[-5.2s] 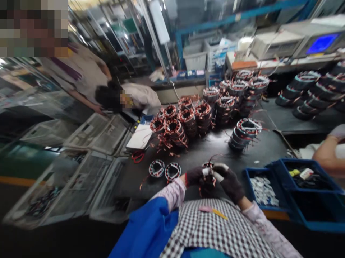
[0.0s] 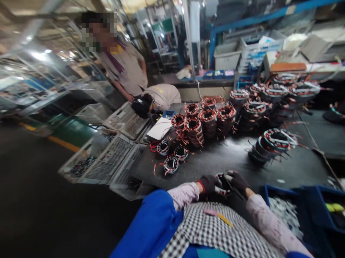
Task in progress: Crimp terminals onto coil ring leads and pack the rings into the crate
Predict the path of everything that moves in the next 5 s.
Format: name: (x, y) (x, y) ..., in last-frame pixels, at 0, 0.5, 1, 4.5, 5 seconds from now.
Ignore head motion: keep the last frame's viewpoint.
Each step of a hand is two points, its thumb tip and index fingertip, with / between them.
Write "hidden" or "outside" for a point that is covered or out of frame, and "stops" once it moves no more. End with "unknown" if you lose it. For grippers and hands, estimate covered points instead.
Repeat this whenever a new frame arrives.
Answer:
left hand: (222, 194)/(224, 191) (219, 190)/(222, 187) (207, 178)/(209, 175) (223, 194)/(226, 192) unknown

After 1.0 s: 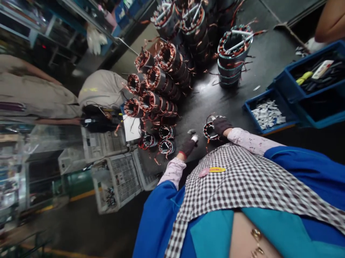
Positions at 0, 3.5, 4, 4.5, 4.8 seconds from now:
left hand: (196, 136)/(197, 132) (216, 137)/(218, 132) unknown

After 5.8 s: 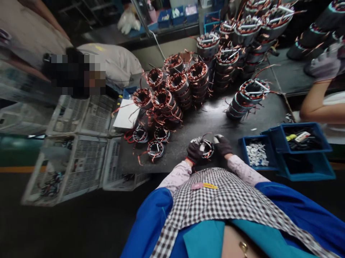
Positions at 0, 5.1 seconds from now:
coil ring with white ties: (206, 149) (157, 141)
stack of coil rings: (248, 99) (209, 149)
left hand: (203, 144)/(202, 139) (205, 133)/(205, 124)

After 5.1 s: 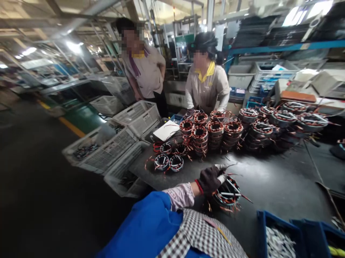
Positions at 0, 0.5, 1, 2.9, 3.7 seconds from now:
stack of coil rings: (225, 193) (226, 195) hidden (232, 193) (232, 193)

